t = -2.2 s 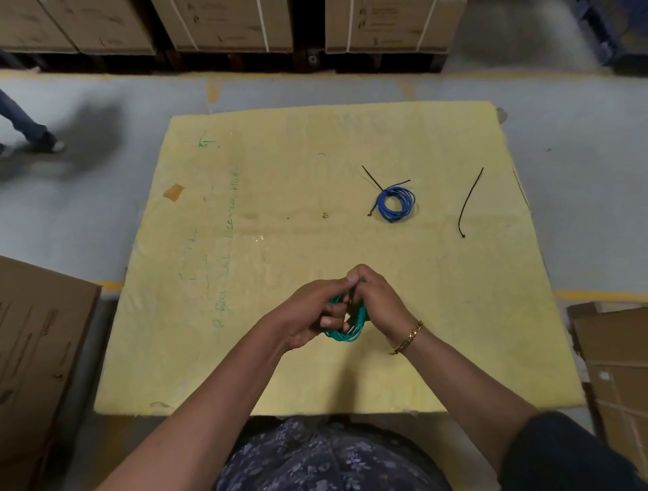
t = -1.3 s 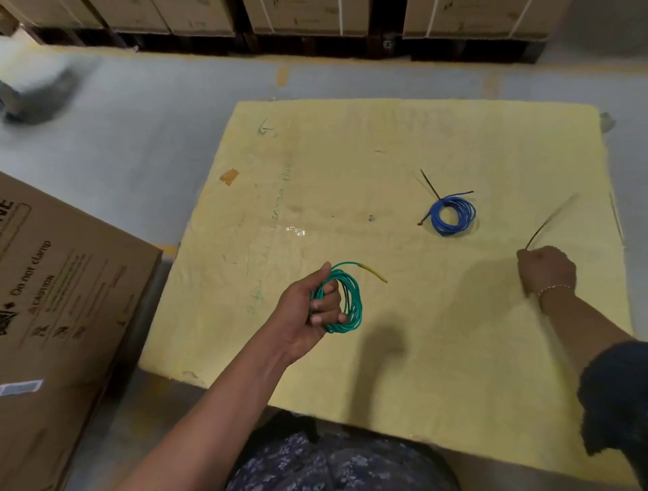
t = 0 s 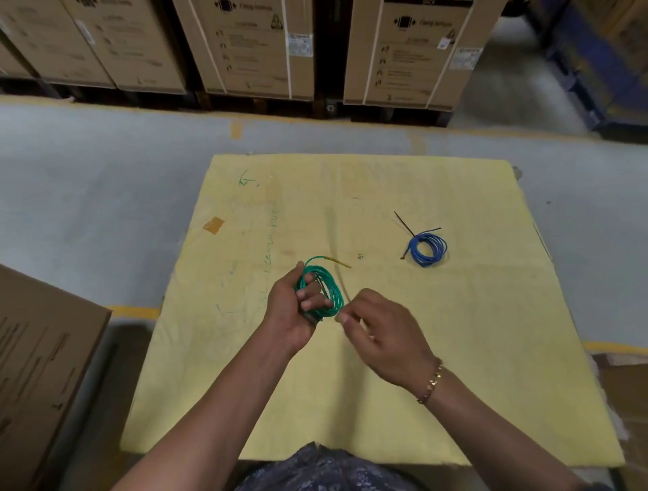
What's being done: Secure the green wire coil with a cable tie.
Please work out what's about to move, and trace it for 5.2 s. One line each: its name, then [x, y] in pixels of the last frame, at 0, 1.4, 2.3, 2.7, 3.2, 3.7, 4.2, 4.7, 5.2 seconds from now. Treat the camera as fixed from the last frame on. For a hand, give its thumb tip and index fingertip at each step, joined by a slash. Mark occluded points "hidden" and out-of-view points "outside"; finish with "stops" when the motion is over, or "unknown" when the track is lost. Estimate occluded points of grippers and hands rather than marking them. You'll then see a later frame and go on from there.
green wire coil: [321, 293] [310, 283] [328, 277] [334, 292] [335, 283] [335, 273] [337, 280] [339, 281] [343, 292]
black cable tie: [338, 271] [353, 307] [310, 247] [323, 264] [319, 254] [316, 245] [316, 251] [323, 251] [332, 248]
left hand: [304, 264]/[309, 281] [300, 250]/[292, 277] [320, 242]/[311, 283] [332, 261]/[334, 288] [328, 253]/[332, 279] [322, 247]/[328, 281] [330, 249]/[344, 274] [333, 252]/[340, 274] [344, 259]/[349, 285]
right hand: [345, 314]/[342, 322] [383, 330]/[391, 341] [330, 320]/[331, 277] [351, 298]/[337, 286] [363, 281]/[367, 276] [348, 284]/[344, 290] [350, 281]/[352, 289] [349, 277]/[354, 266] [350, 285]/[348, 277]

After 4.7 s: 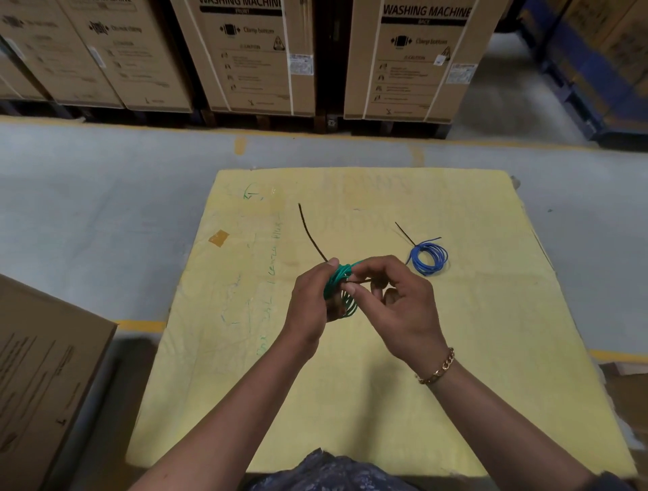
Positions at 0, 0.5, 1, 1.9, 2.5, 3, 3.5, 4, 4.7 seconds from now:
green wire coil: [341, 290] [345, 299] [353, 315] [340, 312] [337, 320] [337, 319] [339, 310] [309, 295] [316, 292]
black cable tie: [325, 259] [334, 257] [354, 263] [349, 287] [377, 292] [384, 275] [377, 268] [424, 246] [421, 224]
left hand: [335, 261]/[342, 282] [346, 267]/[350, 293] [346, 300]/[348, 311] [340, 252]/[353, 301] [356, 276]/[357, 296] [343, 272]/[349, 281] [339, 266]/[331, 286] [299, 261]/[294, 274] [304, 258]/[304, 270]
right hand: [350, 285]/[355, 274] [352, 292]/[349, 285] [381, 249]/[365, 252] [346, 297]/[341, 283] [347, 287]/[343, 284] [345, 282]/[343, 283] [366, 266]/[356, 266] [431, 242]/[421, 235] [441, 229]/[435, 222]

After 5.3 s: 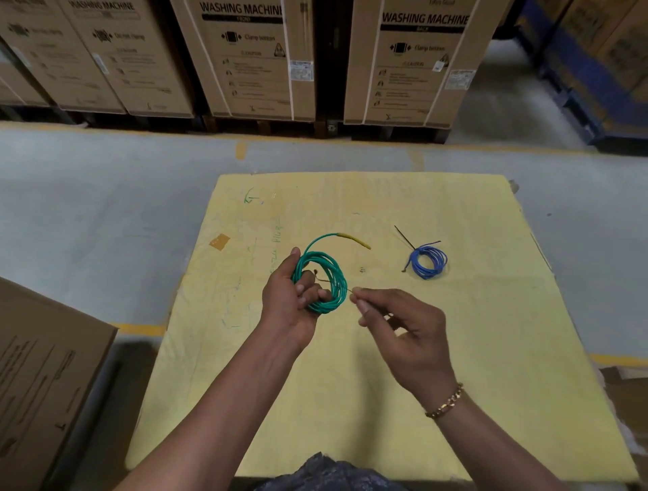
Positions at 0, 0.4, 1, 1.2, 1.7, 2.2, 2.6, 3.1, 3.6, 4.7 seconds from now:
green wire coil: [320, 282] [332, 284] [332, 285] [332, 291] [344, 301] [340, 294] [347, 294] [348, 300] stops
black cable tie: [354, 294] [342, 301] [346, 297] [336, 281] [363, 284] [372, 295] [376, 302] [376, 306] [378, 303] [374, 308]
left hand: [302, 252]/[306, 261] [314, 260]/[319, 277] [316, 262]/[332, 266] [319, 263]/[335, 255] [334, 265]/[351, 269] [327, 255]/[342, 261] [342, 260]/[357, 269] [343, 265]/[359, 273] [349, 266]/[364, 274] [342, 262]/[358, 279]
right hand: [363, 303]/[356, 290] [349, 303]/[336, 287] [350, 300]/[341, 287] [352, 291]/[343, 281] [359, 266]/[351, 283] [372, 272]/[373, 291] [375, 267]/[372, 288] [377, 264]/[376, 284] [376, 267]/[370, 278] [372, 270]/[363, 280]

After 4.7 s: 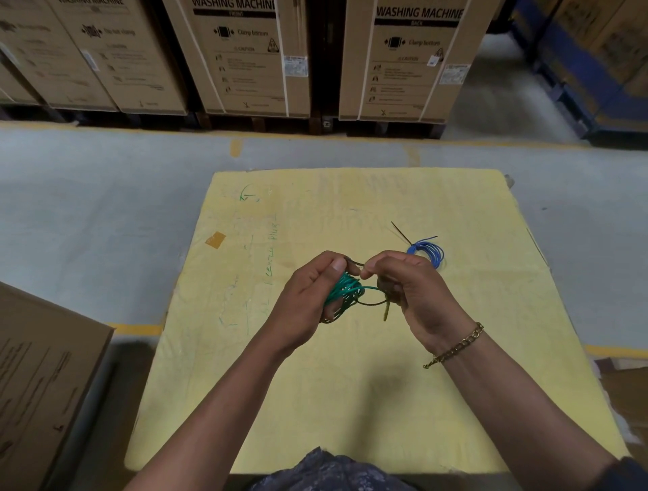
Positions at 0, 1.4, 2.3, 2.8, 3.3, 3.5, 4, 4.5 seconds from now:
green wire coil: [343, 297] [332, 298] [341, 315] [349, 328] [355, 350] [350, 333] [349, 331] [329, 320]
black cable tie: [373, 304] [366, 299] [375, 316] [386, 326] [369, 274] [345, 276] [352, 258] [369, 242]
left hand: [340, 258]/[356, 275] [325, 259]/[333, 266] [337, 277]/[345, 284] [349, 287]/[357, 295] [361, 300]/[369, 318] [352, 292]/[362, 301] [346, 298]/[338, 310] [321, 290]/[323, 300]
right hand: [370, 265]/[361, 276] [370, 269]/[364, 279] [364, 264]/[359, 269] [350, 280]/[349, 277] [370, 237]/[360, 239] [349, 280]/[345, 284] [346, 269]/[348, 274] [333, 319]/[336, 309]

